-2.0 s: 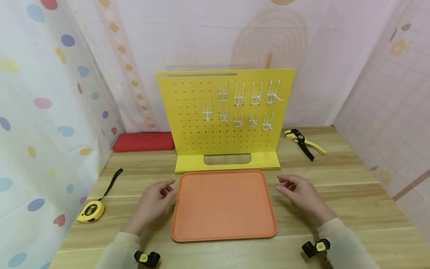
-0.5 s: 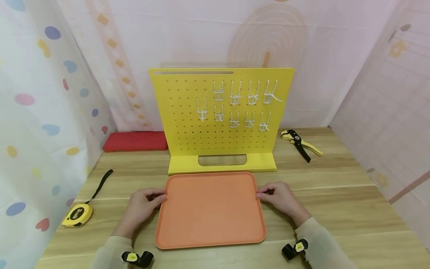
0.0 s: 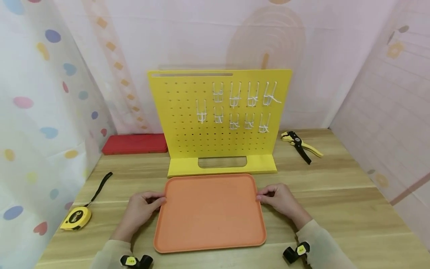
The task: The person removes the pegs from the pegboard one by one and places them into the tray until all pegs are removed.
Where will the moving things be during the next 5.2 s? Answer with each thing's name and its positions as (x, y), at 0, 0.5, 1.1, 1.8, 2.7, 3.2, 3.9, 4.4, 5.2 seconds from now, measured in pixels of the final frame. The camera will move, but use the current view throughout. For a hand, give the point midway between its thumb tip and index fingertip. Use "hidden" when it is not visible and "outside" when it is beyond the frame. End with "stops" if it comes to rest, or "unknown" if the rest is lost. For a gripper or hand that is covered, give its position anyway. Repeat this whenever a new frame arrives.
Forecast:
right hand: (245, 196) (245, 196) (245, 195) (261, 141) (260, 101) stops

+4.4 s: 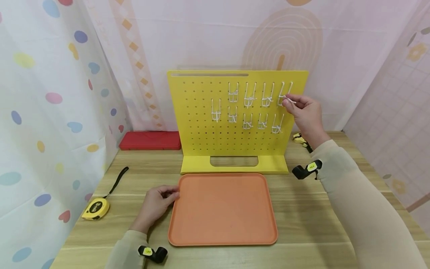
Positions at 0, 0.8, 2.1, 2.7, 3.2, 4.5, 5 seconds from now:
white wire peg hook: (284, 96) (286, 96) (261, 154) (246, 166) (243, 180) (206, 185) (201, 187)
right hand: (273, 99) (275, 99) (254, 158) (241, 166) (233, 174) (194, 180) (190, 182)

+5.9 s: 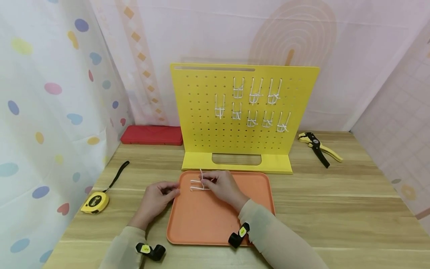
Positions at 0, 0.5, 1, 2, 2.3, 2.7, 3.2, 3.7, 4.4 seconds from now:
right hand: (191, 179) (190, 179) (190, 179) (227, 153) (257, 145) (274, 138) (272, 129) stops

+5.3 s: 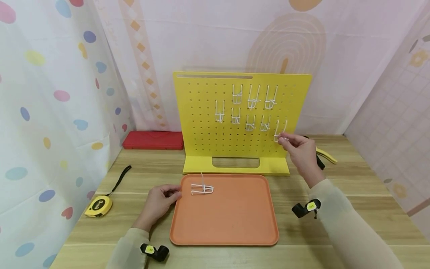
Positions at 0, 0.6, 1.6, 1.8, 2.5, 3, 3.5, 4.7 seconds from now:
white wire peg hook: (280, 134) (266, 154) (252, 165) (250, 166) (230, 184) (206, 201) (202, 206) (202, 207)
right hand: (269, 136) (259, 155) (245, 163) (245, 163) (222, 176) (196, 193) (189, 198) (190, 201)

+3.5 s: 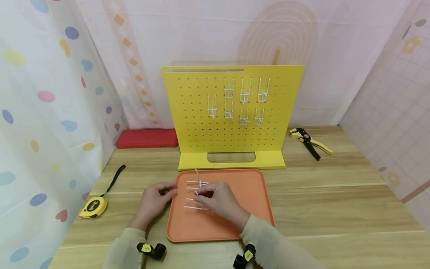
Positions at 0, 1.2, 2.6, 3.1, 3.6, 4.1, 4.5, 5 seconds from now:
right hand: (185, 196) (186, 198) (186, 193) (211, 168) (257, 119) (255, 101) (252, 97) (252, 97)

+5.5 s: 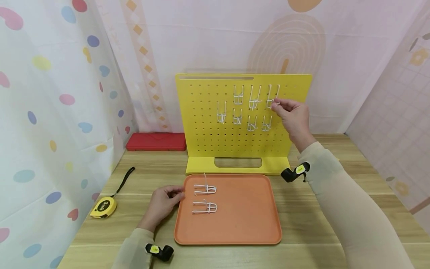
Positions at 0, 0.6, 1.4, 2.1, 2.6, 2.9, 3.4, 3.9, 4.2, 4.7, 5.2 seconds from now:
white wire peg hook: (272, 99) (273, 101) (268, 144) (241, 192) (222, 214) (212, 220) (205, 223) stops
right hand: (261, 103) (264, 104) (262, 148) (235, 189) (214, 207) (201, 215) (194, 218) stops

